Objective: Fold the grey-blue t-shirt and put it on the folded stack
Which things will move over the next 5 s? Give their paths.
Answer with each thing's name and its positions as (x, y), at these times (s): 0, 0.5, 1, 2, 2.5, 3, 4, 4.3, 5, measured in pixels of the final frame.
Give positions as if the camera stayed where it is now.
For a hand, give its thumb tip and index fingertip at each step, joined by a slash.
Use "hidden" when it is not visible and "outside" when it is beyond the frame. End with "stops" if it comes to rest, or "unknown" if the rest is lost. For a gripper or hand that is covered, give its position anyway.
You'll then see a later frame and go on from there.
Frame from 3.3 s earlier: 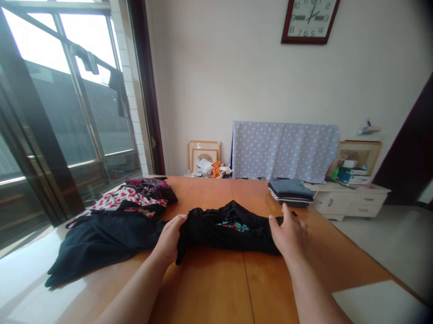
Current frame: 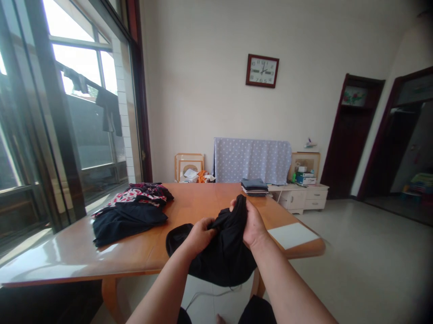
black t-shirt with a colourful print: (220, 249) (211, 249) (211, 246) (216, 231) (214, 243) (211, 239) (215, 246) (212, 246) (216, 240)
left hand: (218, 230)/(217, 221) (183, 207)/(193, 206) unknown

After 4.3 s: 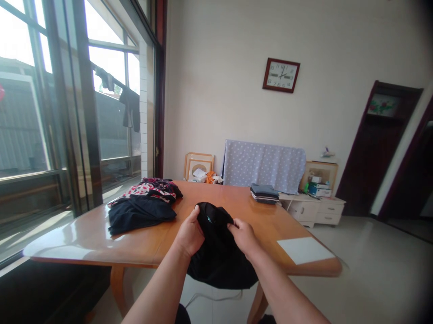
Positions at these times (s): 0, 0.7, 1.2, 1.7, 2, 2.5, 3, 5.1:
black t-shirt with a colourful print: (221, 248) (225, 243) (223, 256) (220, 245) (227, 242) (227, 244) (221, 253) (224, 247)
left hand: (202, 208)/(212, 209) (200, 208)/(200, 207) (208, 206)/(222, 209) (193, 208)/(212, 207) (187, 207)/(205, 205) (186, 207)/(198, 215) (189, 206)/(212, 202) (210, 210)/(212, 212)
right hand: (229, 223)/(231, 227) (256, 202)/(254, 202) (226, 249)/(218, 247) (236, 223)/(235, 223) (260, 205)/(261, 211) (254, 207)/(256, 205) (223, 237)/(219, 223) (248, 206)/(247, 207)

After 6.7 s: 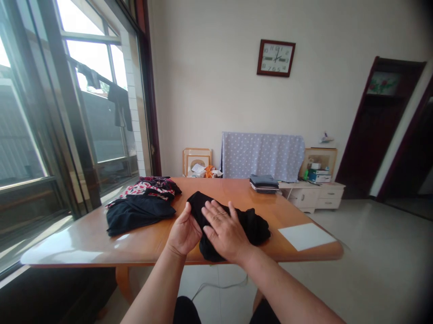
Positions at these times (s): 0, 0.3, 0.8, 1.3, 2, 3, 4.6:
black t-shirt with a colourful print: (229, 227) (219, 228) (220, 229) (218, 234) (221, 235) (224, 235) (229, 234)
left hand: (191, 206)/(204, 201) (191, 207)/(203, 199) (195, 207)/(207, 200) (202, 207)/(211, 204) (216, 217)/(213, 212) (218, 217)/(215, 211) (221, 232)/(220, 227)
right hand: (210, 226)/(205, 208) (234, 209)/(231, 196) (232, 205)/(228, 200) (223, 212)/(220, 211) (227, 213)/(226, 218) (229, 215)/(226, 218) (240, 211)/(241, 217)

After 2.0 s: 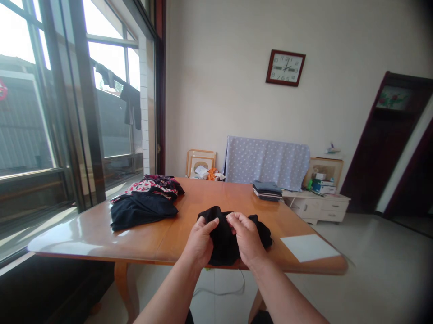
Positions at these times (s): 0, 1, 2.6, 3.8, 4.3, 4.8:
left hand: (220, 219)/(217, 214) (223, 220)/(219, 213) (223, 235)/(223, 230) (202, 201)/(209, 198) (197, 201)/(208, 201) (195, 201)/(204, 201)
right hand: (231, 216)/(229, 222) (233, 218)/(230, 221) (244, 215)/(245, 222) (243, 210)/(241, 210) (248, 208)/(247, 208) (249, 208)/(246, 210)

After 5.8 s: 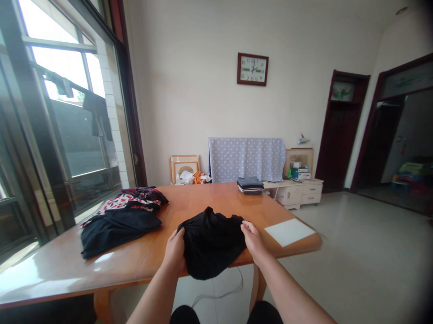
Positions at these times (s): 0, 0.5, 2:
left hand: (188, 229)/(189, 225) (179, 229)/(188, 229) (177, 231)/(188, 228)
right hand: (242, 225)/(241, 221) (240, 228)/(240, 223) (270, 220)/(272, 216)

